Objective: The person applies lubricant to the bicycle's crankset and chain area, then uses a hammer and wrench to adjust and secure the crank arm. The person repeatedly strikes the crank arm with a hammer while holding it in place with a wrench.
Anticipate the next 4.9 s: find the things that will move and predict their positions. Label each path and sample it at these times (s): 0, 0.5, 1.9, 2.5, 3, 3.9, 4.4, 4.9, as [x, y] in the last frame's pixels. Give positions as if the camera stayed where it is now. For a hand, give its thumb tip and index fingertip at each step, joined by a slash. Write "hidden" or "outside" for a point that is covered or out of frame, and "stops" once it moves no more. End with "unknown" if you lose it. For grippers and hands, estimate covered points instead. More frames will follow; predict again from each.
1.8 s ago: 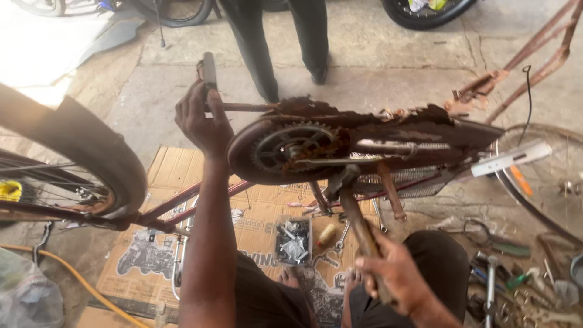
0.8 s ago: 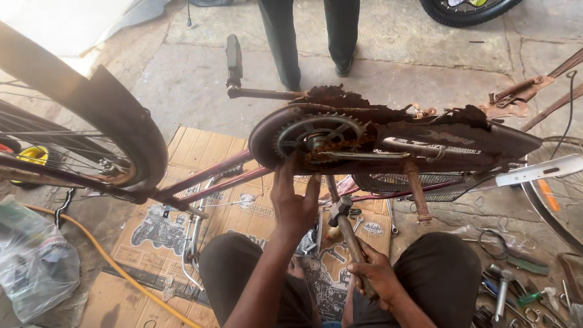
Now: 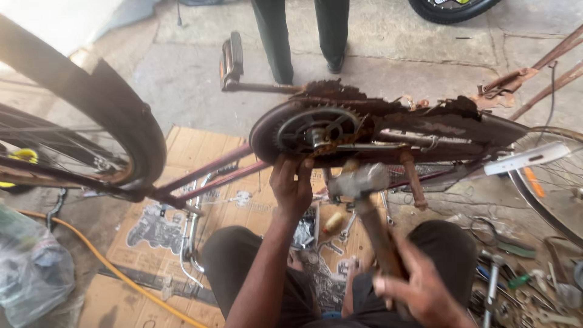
wooden-handled hammer: [376, 228] [310, 200] [347, 136] [418, 145] [335, 191] outside [497, 275] [487, 275]
steel claw hammer: hidden hidden hidden hidden hidden hidden outside [541, 285]
rusty maroon bicycle: [323, 141] [325, 138] [328, 136] [328, 134] [328, 139] [308, 134] [319, 141] [319, 141]
left hand: [306, 160]/[305, 157] [299, 173]/[304, 160] [261, 143]/[280, 125] [262, 140]/[275, 120] [263, 145]/[276, 123] [262, 157]/[235, 149] [486, 240]/[491, 229] [447, 218]/[446, 210]
right hand: [379, 276]/[380, 222] [377, 227]/[380, 174] [361, 166]/[384, 120] [424, 197]/[453, 140] [374, 210]/[386, 158] [502, 263]/[528, 227] [427, 275]/[443, 268] [464, 318]/[491, 326]

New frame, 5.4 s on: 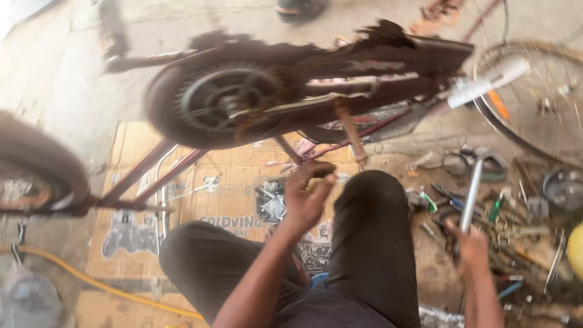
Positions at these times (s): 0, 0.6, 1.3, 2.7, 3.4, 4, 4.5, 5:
steel claw hammer: [470, 200] [264, 214] [276, 193] [165, 269] [313, 172] [310, 170] [263, 193] outside
rusty maroon bicycle: [244, 108] [244, 108] [265, 102] [271, 96] [277, 93] [278, 95] [283, 94] [288, 98]
left hand: [331, 176]/[332, 170] [127, 102]/[136, 87] [184, 84]/[206, 91] [181, 82]/[196, 81] [175, 83]/[204, 87] stops
right hand: [443, 218]/[448, 221] [364, 246]/[357, 177] [335, 202]/[338, 128] [339, 200]/[334, 172] [375, 160]/[370, 115] [366, 149]/[350, 105] [343, 156]/[336, 110] [360, 182]/[353, 155]

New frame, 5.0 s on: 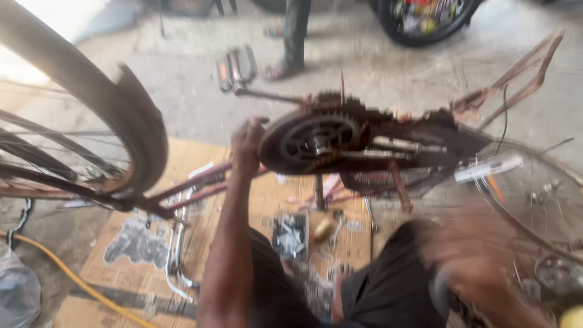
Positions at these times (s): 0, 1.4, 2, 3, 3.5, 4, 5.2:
steel claw hammer: [441, 287] [377, 189] [461, 216] [526, 269] [489, 273] [495, 276] [466, 213]
rusty maroon bicycle: [326, 146] [318, 144] [303, 139] stops
left hand: [252, 118]/[267, 121] [248, 132]/[254, 130] [267, 174]/[258, 165] [559, 281]/[549, 277] [513, 282]/[500, 276] [519, 284]/[507, 275] [479, 229]/[465, 208]
right hand: [408, 219]/[397, 198] [383, 219]/[382, 184] [412, 229]/[424, 211] [522, 290]/[530, 273] [515, 316]/[518, 312] [488, 325]/[483, 311] [448, 263]/[458, 239]

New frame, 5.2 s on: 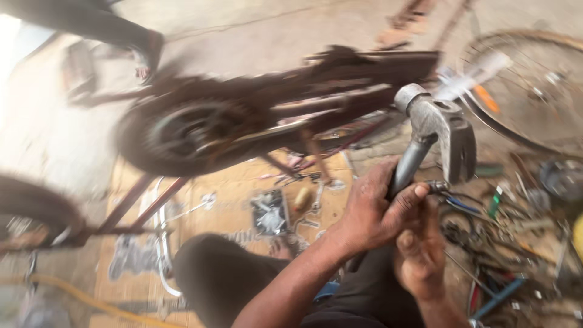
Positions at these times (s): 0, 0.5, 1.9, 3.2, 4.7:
steel claw hammer: [408, 169] [347, 171] [296, 124] [336, 167] [315, 199]
short metal punch: [437, 188] [211, 115] [216, 106] [203, 144] [235, 126]
left hand: [423, 187]/[408, 162] [220, 133]/[221, 114] [230, 120]/[220, 99] [220, 154]/[214, 149] [248, 117]/[243, 124]
right hand: [403, 227]/[417, 193] [332, 234]/[338, 190] [303, 193]/[290, 102] [315, 204]/[322, 171] [301, 224]/[308, 206]

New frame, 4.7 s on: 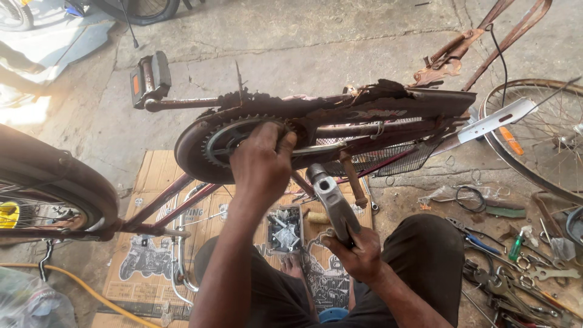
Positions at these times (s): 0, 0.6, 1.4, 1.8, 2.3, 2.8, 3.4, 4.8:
steel claw hammer: [341, 219] [328, 222] [335, 219] [334, 219] [319, 227] [333, 230] [266, 220] [271, 222]
rusty maroon bicycle: [296, 146] [296, 146] [296, 146] [296, 146] [296, 146] [275, 144] [274, 139] [267, 144]
rusty bicycle chain: [302, 135] [302, 135] [302, 135] [277, 155] [254, 154] stops
left hand: [292, 135]/[285, 140] [268, 116]/[253, 125] [268, 167]/[249, 160] [266, 167]/[258, 166] [194, 184]/[191, 184] [195, 162]/[213, 162] [182, 168]/[200, 165] [182, 176]/[182, 178]
right hand: [324, 241]/[333, 225] [317, 240]/[323, 209] [320, 239]/[326, 234] [322, 241]/[327, 233] [311, 241]/[307, 221] [313, 218]/[317, 224] [255, 224]/[263, 225] [252, 228]/[261, 226]

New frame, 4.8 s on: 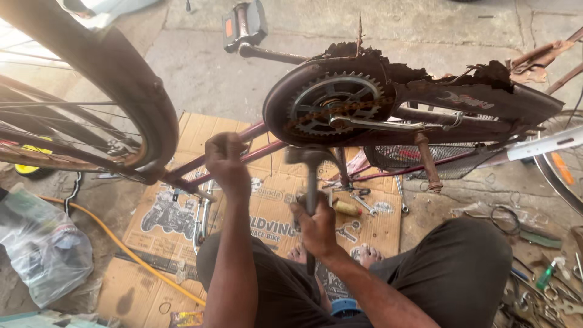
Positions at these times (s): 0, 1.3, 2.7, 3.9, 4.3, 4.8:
steel claw hammer: [312, 199] [343, 204] [329, 240] [332, 233] [336, 223] [367, 202]
rusty bicycle chain: [339, 109] [335, 115] [351, 100] [358, 66] [349, 63] [340, 64]
left hand: [237, 133]/[235, 136] [298, 137]/[284, 138] [327, 109]/[310, 104] [324, 69]/[292, 56] [305, 71]/[283, 55] [292, 82]/[276, 60]
right hand: [292, 200]/[299, 200] [324, 205]/[330, 205] [312, 244]/[322, 235] [321, 244]/[326, 235] [331, 234]/[330, 221] [356, 219]/[360, 206]

